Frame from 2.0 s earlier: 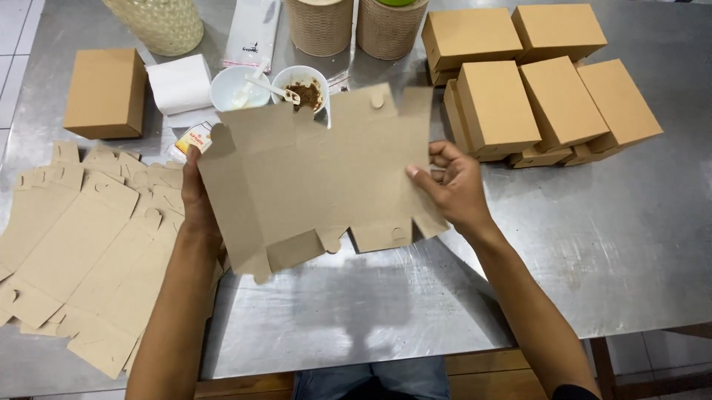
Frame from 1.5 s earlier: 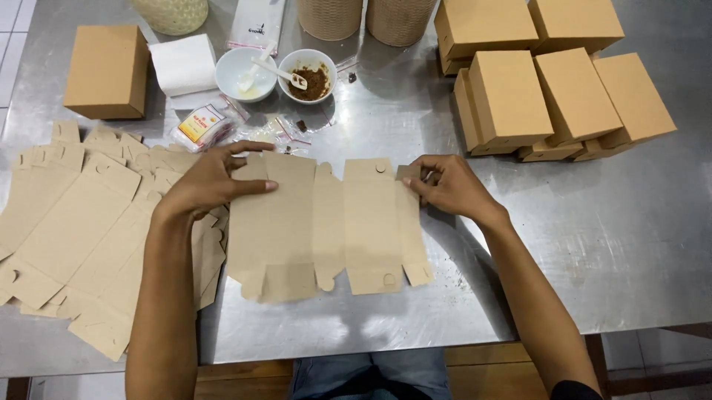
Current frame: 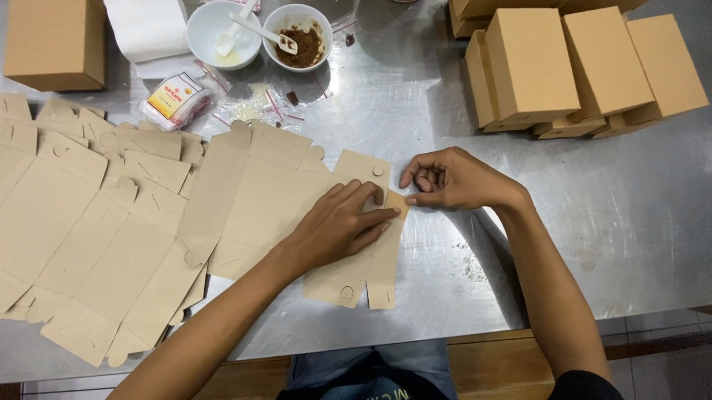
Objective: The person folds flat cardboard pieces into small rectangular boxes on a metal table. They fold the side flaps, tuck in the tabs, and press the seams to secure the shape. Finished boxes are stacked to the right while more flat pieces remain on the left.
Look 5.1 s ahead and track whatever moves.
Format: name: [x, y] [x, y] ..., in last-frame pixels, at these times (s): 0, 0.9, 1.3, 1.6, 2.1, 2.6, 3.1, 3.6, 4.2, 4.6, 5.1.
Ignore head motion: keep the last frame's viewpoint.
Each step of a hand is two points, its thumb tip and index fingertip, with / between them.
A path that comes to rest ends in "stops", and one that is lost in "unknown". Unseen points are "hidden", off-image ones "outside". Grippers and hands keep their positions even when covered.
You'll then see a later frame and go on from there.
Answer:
flat die-cut cardboard box blank: [296, 213] [296, 212] [296, 211] [297, 212] [297, 212] [296, 213] [296, 210] [294, 209] [294, 209] [294, 209] [275, 197]
left hand: [384, 224]/[393, 214] [392, 274]/[398, 216] [381, 299]/[398, 215] [377, 317]/[400, 216] [382, 312]/[398, 217] [385, 323]/[402, 221] [382, 330]/[404, 220] [385, 322]/[402, 224] [383, 281]/[390, 246] [383, 272]/[383, 268] [376, 205]/[374, 195]
right hand: [409, 204]/[410, 189] [394, 192]/[402, 184] [408, 200]/[410, 186] [414, 203]/[413, 186] [407, 198]/[408, 183] [395, 191]/[407, 182] [407, 201]/[408, 185] [414, 204]/[410, 187] [395, 195]/[407, 182] [393, 186]/[406, 180] [399, 172]/[395, 144]

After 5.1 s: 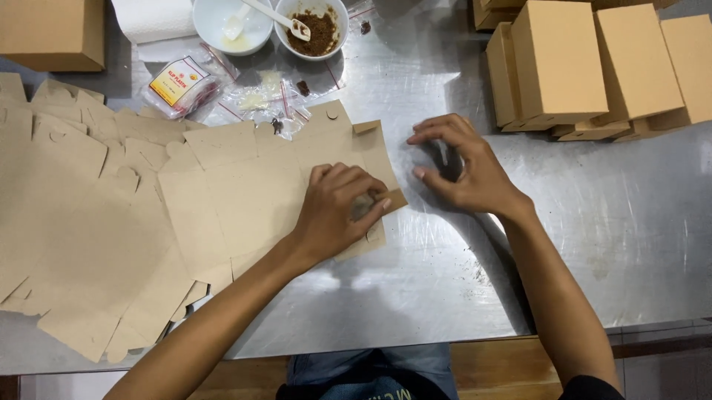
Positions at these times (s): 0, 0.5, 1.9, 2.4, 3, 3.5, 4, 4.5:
flat die-cut cardboard box blank: [283, 193] [281, 194] [280, 196] [280, 196] [280, 196] [284, 195] [344, 200] [348, 204]
left hand: [387, 205]/[385, 195] [378, 199]/[380, 184] [380, 198]/[381, 191] [380, 198]/[382, 187] [380, 199]/[384, 187] [393, 198]/[392, 186] [445, 229]/[446, 211] [415, 136]/[431, 126]
right hand: [413, 172]/[410, 142] [396, 203]/[388, 134] [408, 207]/[389, 139] [397, 210]/[390, 134] [379, 215]/[393, 127] [404, 214]/[404, 176] [474, 214]/[476, 205] [461, 220]/[479, 201]

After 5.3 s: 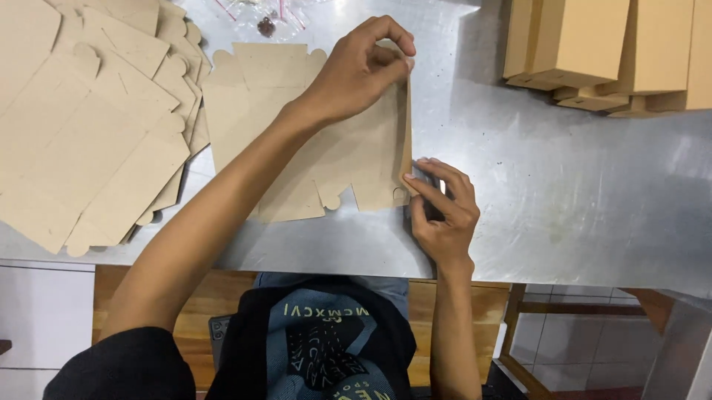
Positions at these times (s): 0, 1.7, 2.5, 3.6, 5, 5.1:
flat die-cut cardboard box blank: [309, 129] [407, 129] [341, 148] [317, 132] stops
left hand: [403, 62]/[405, 57] [290, 115]/[307, 102] [411, 165]/[404, 101] [401, 151]/[411, 81] stops
right hand: [423, 190]/[407, 177] [459, 122]/[465, 109] [431, 141]/[447, 124] [410, 108]/[419, 59] [400, 148]/[425, 61] [403, 135]/[425, 61]

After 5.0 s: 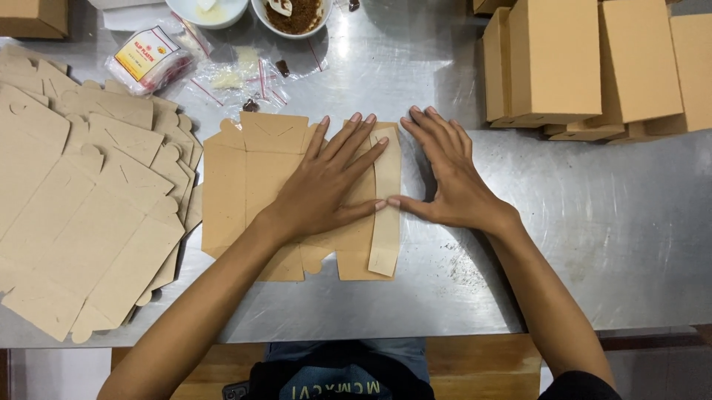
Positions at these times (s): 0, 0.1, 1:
right hand: [388, 204]/[402, 121] [390, 191]/[403, 120] [396, 184]/[405, 119]

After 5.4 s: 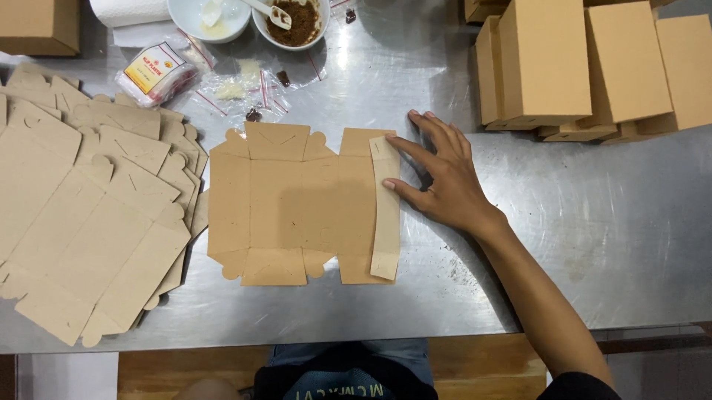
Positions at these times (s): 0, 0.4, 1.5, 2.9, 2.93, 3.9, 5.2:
flat die-cut cardboard box blank: [307, 204] [304, 207] [305, 204] [336, 219] [332, 220] [310, 180] [323, 189]
right hand: [387, 186]/[387, 141] [394, 162]/[386, 142] [382, 251]/[385, 145] [431, 200]/[446, 197] [429, 205]/[449, 193] [405, 188]/[411, 162] [395, 187]/[393, 156]

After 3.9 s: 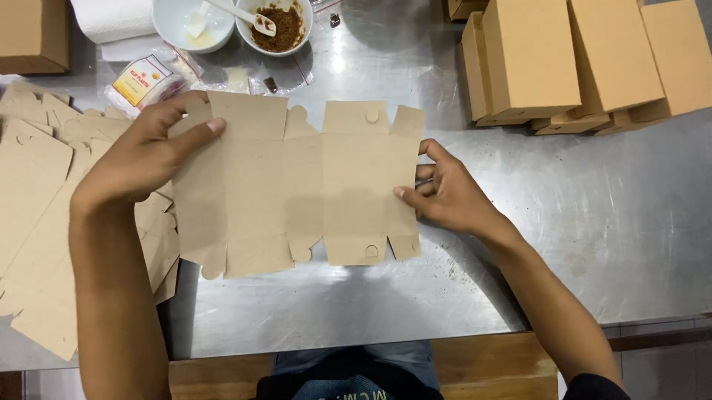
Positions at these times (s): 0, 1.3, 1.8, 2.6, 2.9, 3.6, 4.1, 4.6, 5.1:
flat die-cut cardboard box blank: [300, 183] [315, 192] stops
left hand: [221, 119]/[228, 132] [391, 247]/[382, 159] [393, 262]/[384, 170] [390, 215]/[382, 168] stops
right hand: [397, 188]/[403, 161] [388, 188]/[385, 156] [396, 189]/[392, 168] [406, 232]/[382, 166] [399, 233]/[382, 165] [385, 233]/[384, 136] [385, 233]/[382, 138] [401, 238]/[391, 138] [388, 233]/[387, 138]

